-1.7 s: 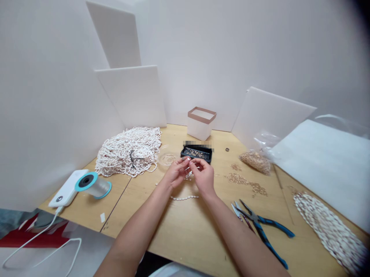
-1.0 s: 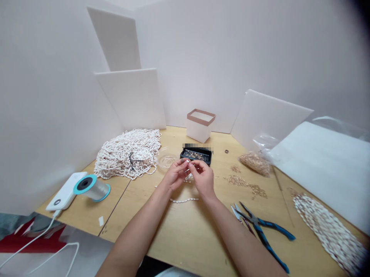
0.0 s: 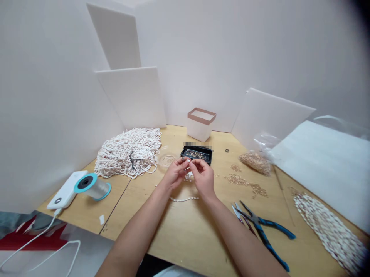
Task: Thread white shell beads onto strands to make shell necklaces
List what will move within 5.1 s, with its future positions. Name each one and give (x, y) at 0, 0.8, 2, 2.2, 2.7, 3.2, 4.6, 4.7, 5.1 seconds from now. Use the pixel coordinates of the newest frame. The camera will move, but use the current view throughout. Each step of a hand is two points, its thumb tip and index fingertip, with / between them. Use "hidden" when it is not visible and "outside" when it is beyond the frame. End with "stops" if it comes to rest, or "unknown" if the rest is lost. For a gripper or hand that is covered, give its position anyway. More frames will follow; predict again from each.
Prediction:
partly strung white shell bead strand: (182, 200) (182, 200) (178, 200) (178, 201) (178, 201) (179, 201) (159, 188) (157, 197) (159, 190)
left hand: (189, 163)/(188, 160) (189, 163)/(189, 160) (188, 164)/(188, 162) (189, 165)/(188, 163) (190, 166)/(192, 167) (195, 169)/(197, 168) (169, 184)/(168, 187) (168, 190)/(168, 192) (175, 167)/(174, 171)
right hand: (191, 164)/(190, 164) (191, 163)/(190, 164) (190, 165)/(189, 166) (189, 165)/(189, 166) (193, 163)/(191, 161) (195, 164)/(194, 166) (222, 154)/(222, 152) (215, 161)/(214, 159) (214, 163)/(211, 157)

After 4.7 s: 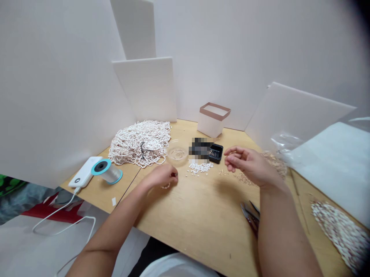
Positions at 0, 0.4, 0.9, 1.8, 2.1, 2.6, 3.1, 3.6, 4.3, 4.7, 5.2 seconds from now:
partly strung white shell bead strand: (166, 186) (168, 180) (172, 180) (180, 180) (182, 180) (181, 180) (181, 180) (181, 179) (181, 180) (181, 180) (184, 178)
left hand: (176, 182)/(176, 183) (184, 160)/(183, 164) (183, 154)/(183, 154) (201, 149)/(201, 148) (203, 151)/(204, 150) (202, 152)/(202, 149) (204, 153)/(203, 150) (204, 154)/(202, 151) (206, 151)/(205, 151) (213, 151)/(210, 154) (201, 157)/(202, 159)
right hand: (228, 157)/(226, 154) (227, 158)/(224, 152) (222, 158)/(221, 150) (209, 152)/(209, 153) (209, 151)/(209, 152) (208, 153)/(207, 154) (207, 153)/(207, 154) (206, 153)/(206, 155) (209, 151)/(207, 153) (210, 153)/(208, 155) (221, 152)/(219, 154)

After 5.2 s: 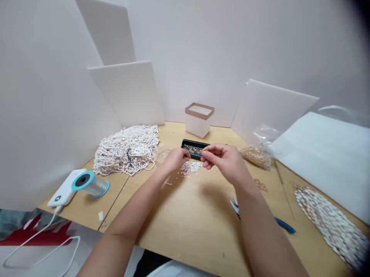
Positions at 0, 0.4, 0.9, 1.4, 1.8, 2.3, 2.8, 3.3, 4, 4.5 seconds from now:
partly strung white shell bead strand: (168, 183) (153, 183) (170, 185) hidden hidden hidden (170, 185) (168, 185) (163, 183) (155, 185)
left hand: (188, 158)/(189, 160) (191, 160)/(191, 163) (194, 151)/(193, 154) (192, 144)/(194, 146) (191, 144)/(193, 146) (192, 145)/(194, 147) (193, 147)/(195, 146) (193, 149)/(196, 152) (188, 154)/(190, 157) (165, 164)/(166, 167)
right hand: (201, 152)/(201, 154) (199, 152)/(200, 154) (196, 150)/(196, 153) (194, 148)/(192, 149) (194, 148)/(193, 150) (194, 148)/(193, 150) (195, 148)/(193, 150) (193, 151)/(199, 148) (210, 141)/(210, 144) (227, 137)/(229, 140)

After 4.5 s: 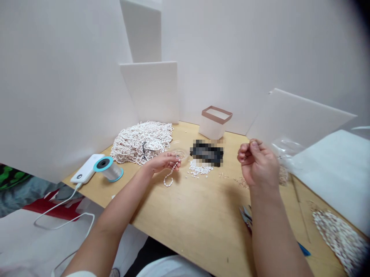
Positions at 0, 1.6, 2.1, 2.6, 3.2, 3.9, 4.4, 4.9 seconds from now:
partly strung white shell bead strand: (169, 178) (170, 175) (173, 176) (174, 176) (172, 176) (189, 175) stops
left hand: (180, 160)/(179, 164) (225, 256)/(222, 264) (183, 155)/(184, 155) (183, 153)/(183, 154) (183, 147)/(183, 149) (207, 149)/(208, 150) stops
right hand: (250, 142)/(251, 145) (220, 155)/(219, 149) (218, 156)/(218, 156) (213, 157)/(214, 156) (211, 153)/(212, 156) (210, 151)/(210, 153) stops

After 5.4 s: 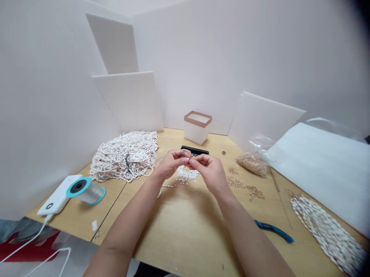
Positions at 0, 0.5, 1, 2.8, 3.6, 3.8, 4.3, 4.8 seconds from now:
partly strung white shell bead strand: (165, 186) (160, 189) (161, 190) (153, 189) (170, 187) (168, 188) (162, 189) (162, 189)
left hand: (189, 161)/(189, 160) (189, 162)/(189, 161) (190, 162)/(189, 160) (194, 164)/(192, 167) (193, 160)/(192, 155) stops

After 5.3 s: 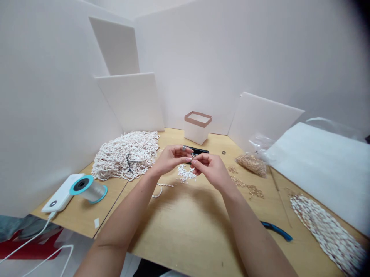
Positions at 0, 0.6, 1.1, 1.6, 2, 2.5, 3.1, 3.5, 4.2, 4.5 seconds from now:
partly strung white shell bead strand: (161, 187) (165, 186) (168, 185) (171, 186) (170, 186) (164, 187) (161, 189) (158, 189) (158, 194) (153, 192)
left hand: (190, 161)/(192, 153) (190, 159)/(192, 156) (190, 158)/(189, 158) (189, 158)/(189, 155) (188, 159)/(189, 158) (189, 158)/(190, 161) (187, 161)/(188, 165) (170, 166)/(169, 169) (166, 188)/(166, 191) (170, 161)/(170, 162)
right hand: (191, 160)/(192, 164) (192, 159)/(190, 162) (190, 160)/(190, 161) (190, 159)/(190, 161) (189, 159)/(190, 161) (191, 159)/(192, 155) (207, 149)/(207, 152) (224, 143)/(227, 147) (200, 161)/(198, 159) (198, 164)/(197, 159)

